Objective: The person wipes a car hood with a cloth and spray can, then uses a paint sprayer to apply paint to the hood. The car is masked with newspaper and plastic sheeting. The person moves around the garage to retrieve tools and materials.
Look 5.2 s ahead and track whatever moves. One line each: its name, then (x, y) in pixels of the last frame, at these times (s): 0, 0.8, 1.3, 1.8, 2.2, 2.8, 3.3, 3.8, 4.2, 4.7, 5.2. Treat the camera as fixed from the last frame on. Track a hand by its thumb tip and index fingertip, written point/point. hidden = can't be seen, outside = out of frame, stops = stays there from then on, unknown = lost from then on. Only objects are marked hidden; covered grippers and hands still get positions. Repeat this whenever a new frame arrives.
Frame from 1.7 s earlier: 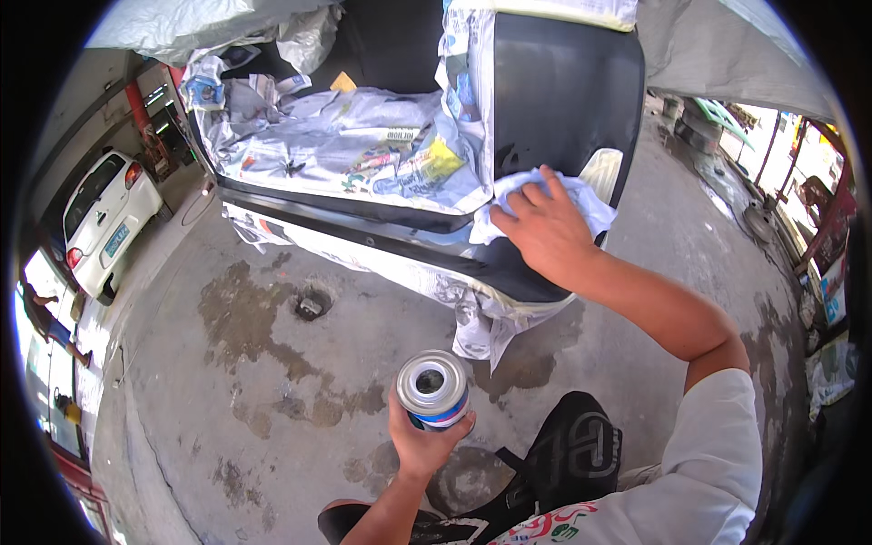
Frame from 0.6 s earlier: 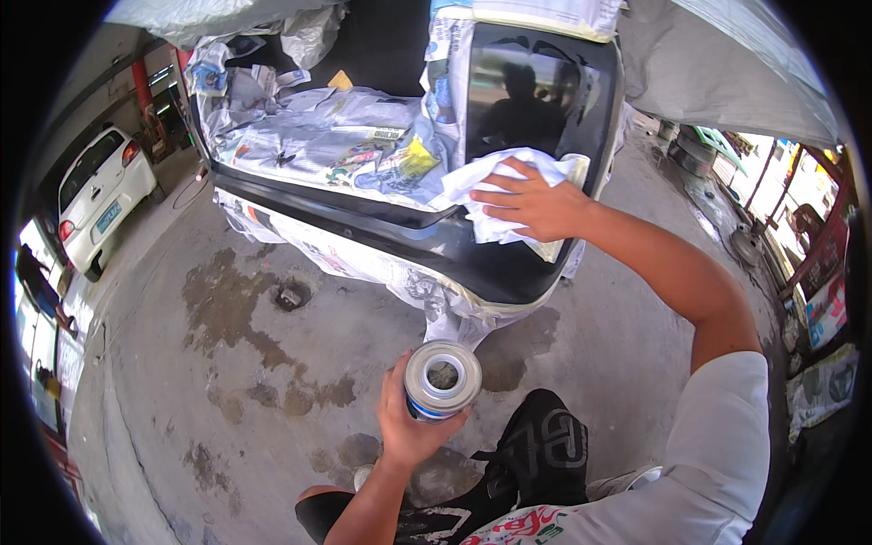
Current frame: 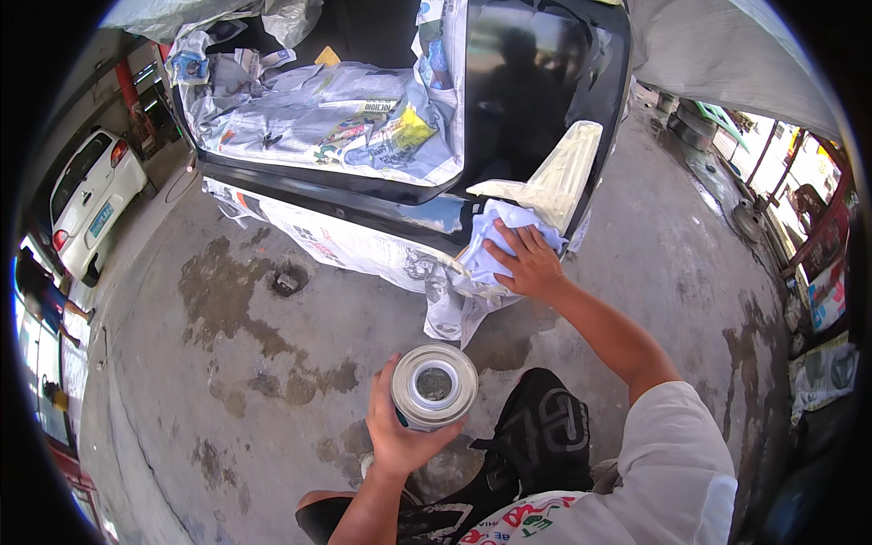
white and blue metal can: (435, 388) (439, 391) (458, 383) (434, 378) (459, 397) (459, 380) (438, 390) (490, 364) (520, 337) (535, 323) (509, 329)
white wiping cloth: (507, 240) (498, 248) (417, 205) (525, 264) (576, 183) (598, 102) (598, 140) (584, 188) (564, 173) (525, 147) (460, 110)
left hand: (456, 414)/(393, 358) (470, 416)/(418, 359) (482, 412)/(429, 356) (457, 402)/(412, 356) (479, 412)/(444, 368) (478, 399)/(434, 348) (456, 405)/(416, 358) (509, 392)/(485, 345) (544, 371)/(515, 313) (565, 362)/(514, 285) (542, 364)/(495, 295)
right hand: (494, 274)/(479, 241) (485, 278)/(484, 245) (394, 233)/(375, 210) (510, 283)/(526, 252) (555, 188)/(576, 170) (600, 94)/(608, 84) (596, 133)/(601, 127) (581, 180)/(590, 174) (595, 70)/(633, 47) (534, 41)/(553, 3) (482, 112)/(485, 70)

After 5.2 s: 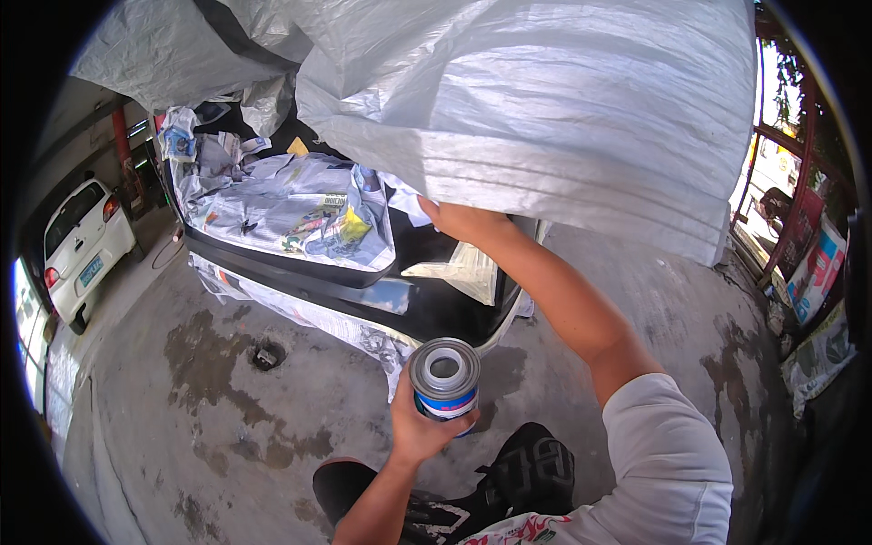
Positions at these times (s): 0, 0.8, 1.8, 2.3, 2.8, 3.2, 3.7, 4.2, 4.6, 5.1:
white and blue metal can: (446, 383) (444, 424) (437, 442) (552, 397) (821, 344) (851, 302) hidden (813, 336) (726, 252) (701, 179)
white wiping cloth: (406, 200) hidden (481, 332) (541, 438) (773, 442) (807, 404) hidden (796, 349) (723, 278) (691, 193)
silver plastic car cover: (490, 102) (490, 102) (490, 102) (490, 102) (490, 102) (490, 102) (490, 102) outside outside outside
left hand: (478, 412)/(432, 355) (464, 444)/(436, 403) (457, 463)/(426, 421) (559, 446)/(546, 362) unknown
right hand: (425, 201)/(425, 163) (501, 148)/(518, 129) (471, 339)/(482, 323) (561, 432)/(541, 416) (785, 421)/(760, 401) (814, 382)/(790, 363) unknown

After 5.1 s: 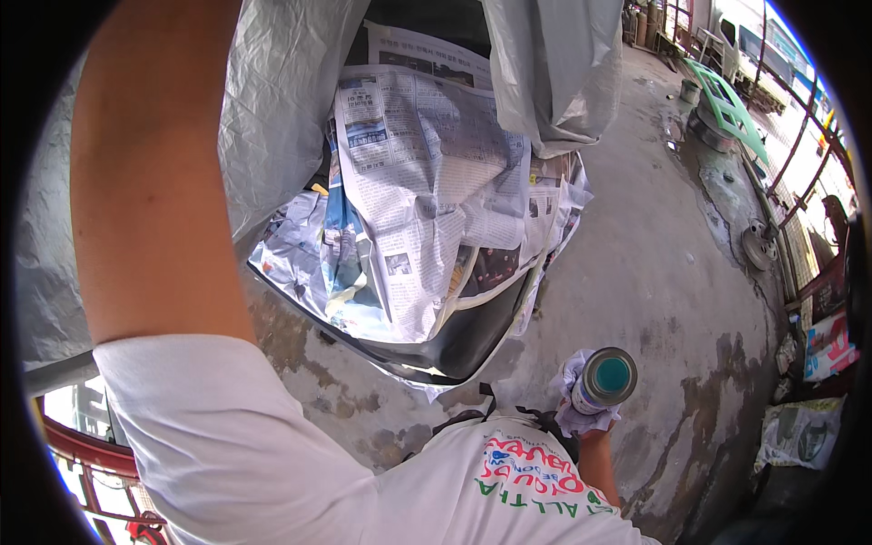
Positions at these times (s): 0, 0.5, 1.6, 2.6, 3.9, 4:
white and blue metal can: (604, 380) (629, 317) (587, 324) (600, 309) (721, 164) (719, 155)
white wiping cloth: (575, 398) (627, 344) (603, 347) (611, 337) (727, 178) (726, 168)
silver plastic car cover: (293, 89) (326, 99) (343, 64) (428, 59) stops
left hand: outside (246, 89)/(236, 45) (228, 89)/(217, 59) (461, 272)/(446, 237) (708, 158)/(713, 152) (715, 137)/(718, 129)
right hand: (616, 394)/(594, 379) (651, 320)/(632, 312) (620, 318)/(597, 308) (626, 303)/(600, 291) (734, 173)/(724, 164) (734, 162)/(723, 155)

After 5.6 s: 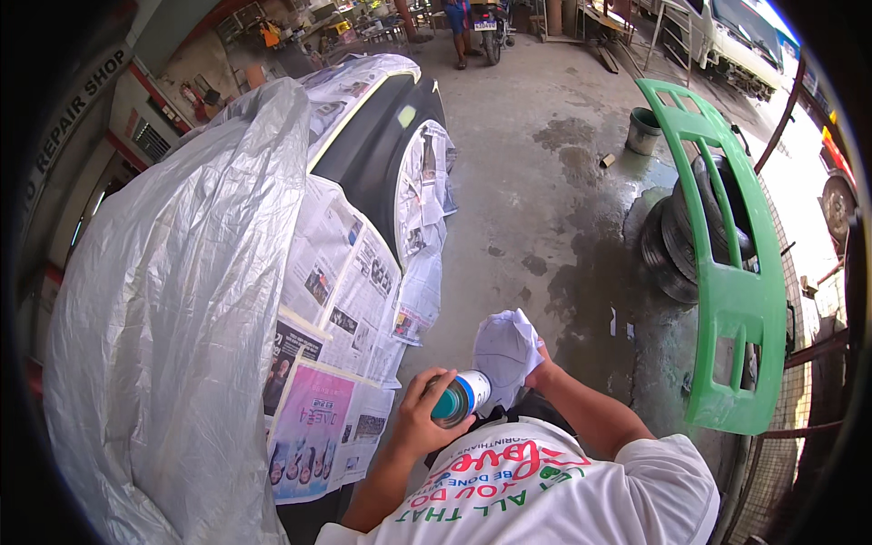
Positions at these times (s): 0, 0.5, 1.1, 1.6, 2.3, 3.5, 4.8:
white and blue metal can: (461, 398) (407, 255) (411, 180) (426, 176) (394, 278) (390, 267) (392, 291)
white wiping cloth: (505, 354) (338, 172) (390, 95) (413, 89) (376, 191) (391, 162) (403, 164)
left hand: (472, 417)/(457, 370) (421, 267)/(403, 240) (426, 190)/(410, 172) (439, 187)/(421, 169) (408, 286)/(381, 273) (398, 282)/(376, 263) (401, 307)/(379, 287)
right hand: (516, 319)/(493, 319) (336, 190)/(323, 172) (387, 103)/(385, 90) (410, 87)/(417, 79) (368, 200)/(371, 188) (386, 168)/(402, 153) (398, 167)/(406, 151)

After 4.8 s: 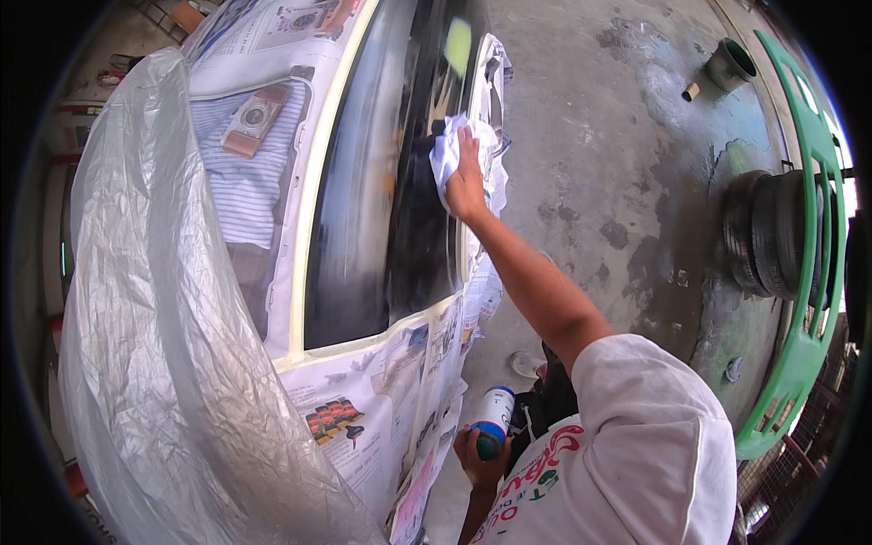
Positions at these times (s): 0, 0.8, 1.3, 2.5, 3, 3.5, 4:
white and blue metal can: (492, 422) (483, 432) (511, 364) (540, 90) (565, 59) (584, 89) (560, 31)
white wiping cloth: (461, 161) (409, 277) (391, 111) (477, 39) (472, 27) (470, 13) outside
left hand: (507, 440)/(477, 430) (496, 444)/(465, 433) (521, 382)/(495, 359) (558, 110)/(537, 76) (580, 72)/(552, 48) (598, 95)/(569, 75) (581, 41)/(553, 23)
right hand: (452, 169)/(461, 129) (406, 323)/(391, 273) (378, 158)/(358, 107) (474, 39)/(480, 35) (469, 33)/(471, 21) (469, 20)/(461, 12) outside

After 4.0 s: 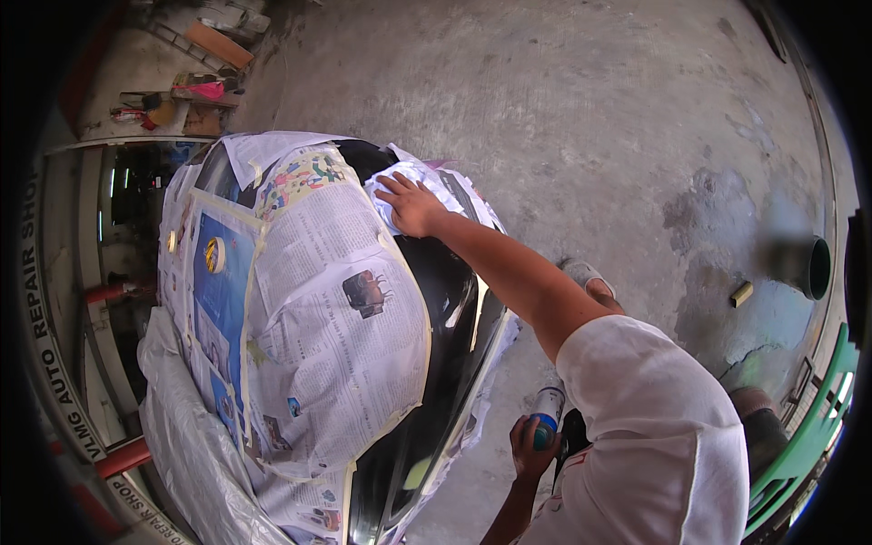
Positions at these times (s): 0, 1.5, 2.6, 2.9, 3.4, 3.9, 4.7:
white and blue metal can: (544, 417) (565, 385) (525, 459) (521, 465) (525, 468) (687, 446) outside
white wiping cloth: (403, 195) (497, 245) (494, 300) (488, 349) (517, 433) (686, 358) (676, 5)
left hand: (557, 433)/(536, 417) (579, 403)/(556, 385) (537, 470)/(514, 462) (534, 474)/(512, 466) (540, 471)/(510, 466) (704, 438)/(682, 442) unknown
right hand: (392, 211)/(375, 191) (502, 257)/(486, 237) (495, 294)/(502, 275) (483, 356)/(492, 332) (553, 403)/(507, 402) (688, 306)/(646, 324) outside

